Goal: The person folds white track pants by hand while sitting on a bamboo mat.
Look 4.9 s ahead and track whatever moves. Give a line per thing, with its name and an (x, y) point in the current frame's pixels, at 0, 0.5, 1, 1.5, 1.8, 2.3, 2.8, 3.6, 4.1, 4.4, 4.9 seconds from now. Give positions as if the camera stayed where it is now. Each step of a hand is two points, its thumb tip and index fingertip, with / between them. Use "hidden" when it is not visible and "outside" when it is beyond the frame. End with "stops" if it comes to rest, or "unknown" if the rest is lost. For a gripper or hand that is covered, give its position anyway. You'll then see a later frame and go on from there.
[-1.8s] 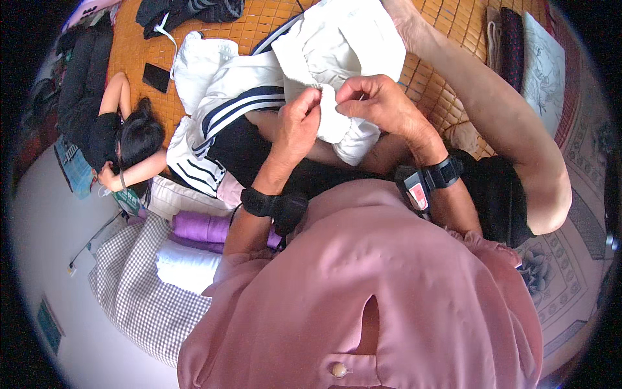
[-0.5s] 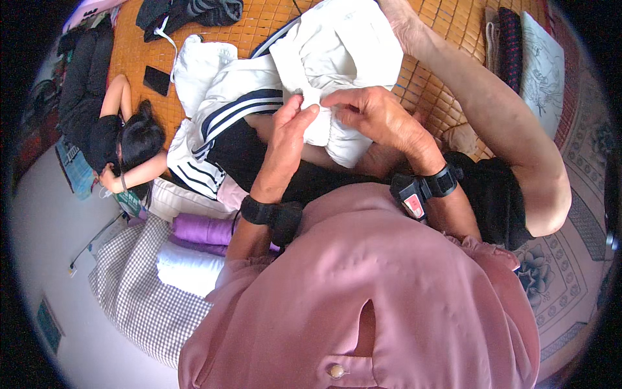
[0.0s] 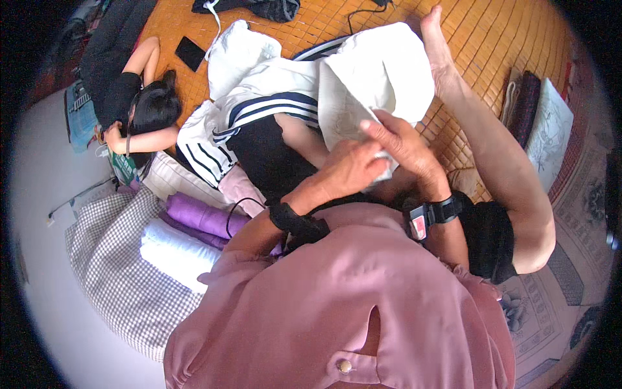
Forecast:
white track pants with navy stripes: (316, 88) (315, 82) (380, 69) (357, 78) (367, 75) (329, 84) (347, 79) (380, 121) (367, 118) (371, 119) (395, 99)
left hand: (387, 164)/(384, 150) (299, 122)/(294, 103) (275, 102)/(272, 93) (281, 124)/(277, 116) (252, 113)/(250, 108) (257, 135)/(260, 124) (254, 124)/(254, 111) (295, 201)/(296, 191) (298, 59)/(284, 60) (298, 66)/(286, 73) (186, 49)/(192, 43)
right hand: (366, 125)/(371, 122) (388, 120)/(384, 99) unknown

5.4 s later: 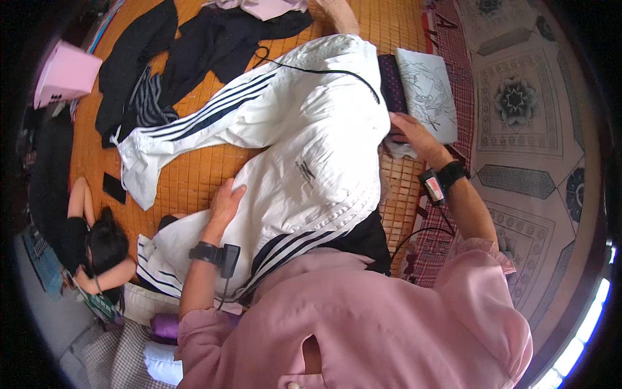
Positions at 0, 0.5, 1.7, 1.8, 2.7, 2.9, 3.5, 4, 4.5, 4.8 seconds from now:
white track pants with navy stripes: (287, 156) (276, 150) (279, 168) (279, 168) (279, 168) (279, 168) (279, 168) (272, 161) (274, 154) (274, 162)
left hand: (242, 187)/(235, 183) (216, 192)/(210, 190) (282, 212)/(292, 195) (288, 205)/(297, 187) (265, 136)/(287, 128) (162, 141)/(178, 122) (183, 267)/(191, 270) (345, 246)/(356, 205) (330, 209)/(346, 192) (345, 210)/(358, 190)
right hand: (396, 113)/(387, 117) (373, 121)/(363, 116) (399, 157)/(390, 145) (400, 145)/(392, 133) (341, 217)/(323, 201) (343, 218)/(322, 204) (357, 164)/(347, 147) (373, 98)/(361, 106) (383, 81)/(372, 85) (349, 101)/(345, 90)

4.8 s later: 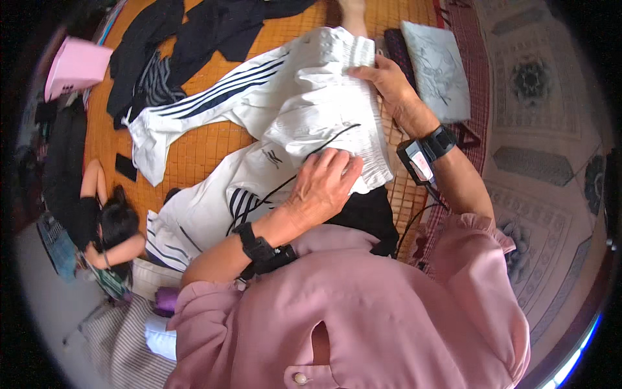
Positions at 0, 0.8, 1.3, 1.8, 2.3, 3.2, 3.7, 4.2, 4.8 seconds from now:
white track pants with navy stripes: (282, 136) (263, 140) (277, 132) (266, 137) (240, 133) (314, 134) (302, 139) (303, 126) (307, 128)
left hand: (346, 182)/(360, 160) (282, 118)/(282, 107) (240, 193)/(236, 179) (198, 230)/(186, 228) (181, 262)/(175, 257) (163, 136)/(158, 127) (170, 120)/(172, 115) (111, 198)/(103, 197) (211, 225)/(198, 213)
right hand: (354, 72)/(351, 63) (316, 142)/(305, 105) (486, 53)/(468, 12) (488, 22)/(484, 19) (528, 33)/(512, 26) (483, 68)/(486, 59) (438, 53)/(434, 42) (467, 55)/(467, 50) (456, 119)/(453, 117)

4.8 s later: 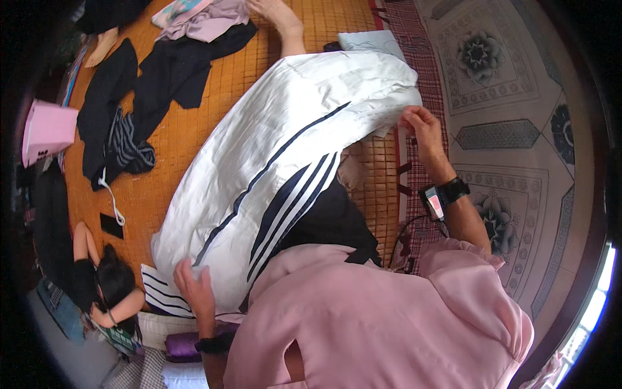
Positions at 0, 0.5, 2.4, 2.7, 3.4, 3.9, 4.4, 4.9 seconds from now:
white track pants with navy stripes: (272, 156) (285, 133) (274, 147) (261, 161) (227, 226) (216, 239) (231, 220) (236, 211)
left hand: (201, 271)/(187, 262) (237, 205)/(225, 177) (273, 221)/(278, 207) (266, 232)/(266, 223) (175, 289)/(178, 290) (162, 309)/(164, 306) (201, 302)/(211, 297) (209, 302)/(214, 297)
right hand: (408, 113)/(405, 112) (410, 85)/(401, 88) (415, 69)/(412, 60) (392, 104)/(387, 105) (324, 158)/(314, 144) (343, 134)/(326, 130) (311, 182)/(286, 175) (297, 197)/(279, 194)

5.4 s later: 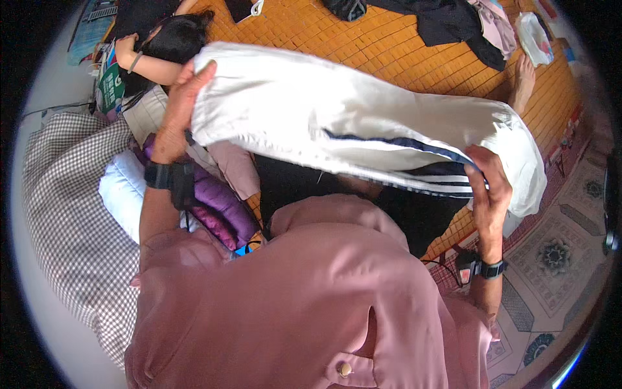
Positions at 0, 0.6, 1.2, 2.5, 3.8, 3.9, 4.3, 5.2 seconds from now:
white track pants with navy stripes: (369, 122) (368, 121) (368, 114) (369, 112) (412, 123) (426, 128) (432, 134) (451, 137)
left hand: (219, 68)/(225, 61) (224, 130)/(232, 138) (239, 131)/(244, 135) (274, 143)/(278, 135) (289, 139)/(307, 118) (285, 130)/(300, 116) (259, 119)/(273, 102) (263, 124)/(276, 103)
right hand: (465, 171)/(466, 160) (436, 174)/(430, 158) (457, 169)/(449, 161) (420, 141)/(416, 126) (435, 195)/(440, 180) (449, 200)/(455, 192) (500, 213)/(494, 208) (524, 207)/(521, 208)

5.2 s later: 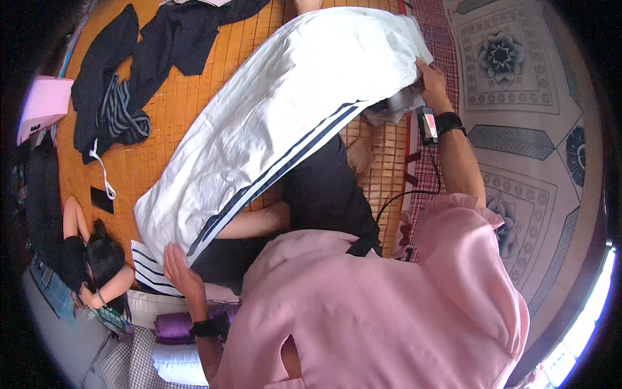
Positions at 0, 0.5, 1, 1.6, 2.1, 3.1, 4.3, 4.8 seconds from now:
white track pants with navy stripes: (277, 117) (267, 128) (283, 113) (280, 115) (241, 155) (222, 179) (232, 160) (228, 166)
left hand: (184, 263)/(174, 245) (210, 212)/(208, 203) (277, 171)/(276, 152) (274, 177)/(281, 166) (170, 220)/(170, 219) (165, 269)/(169, 262) (135, 280)/(135, 265) (86, 197)/(85, 170)
right hand: (417, 59)/(420, 61) (366, 103)/(363, 86) (372, 91)/(365, 79) (377, 104)/(366, 90) (340, 138)/(329, 124) (275, 182)/(263, 178) (238, 243)/(212, 221) (219, 162)/(203, 137)

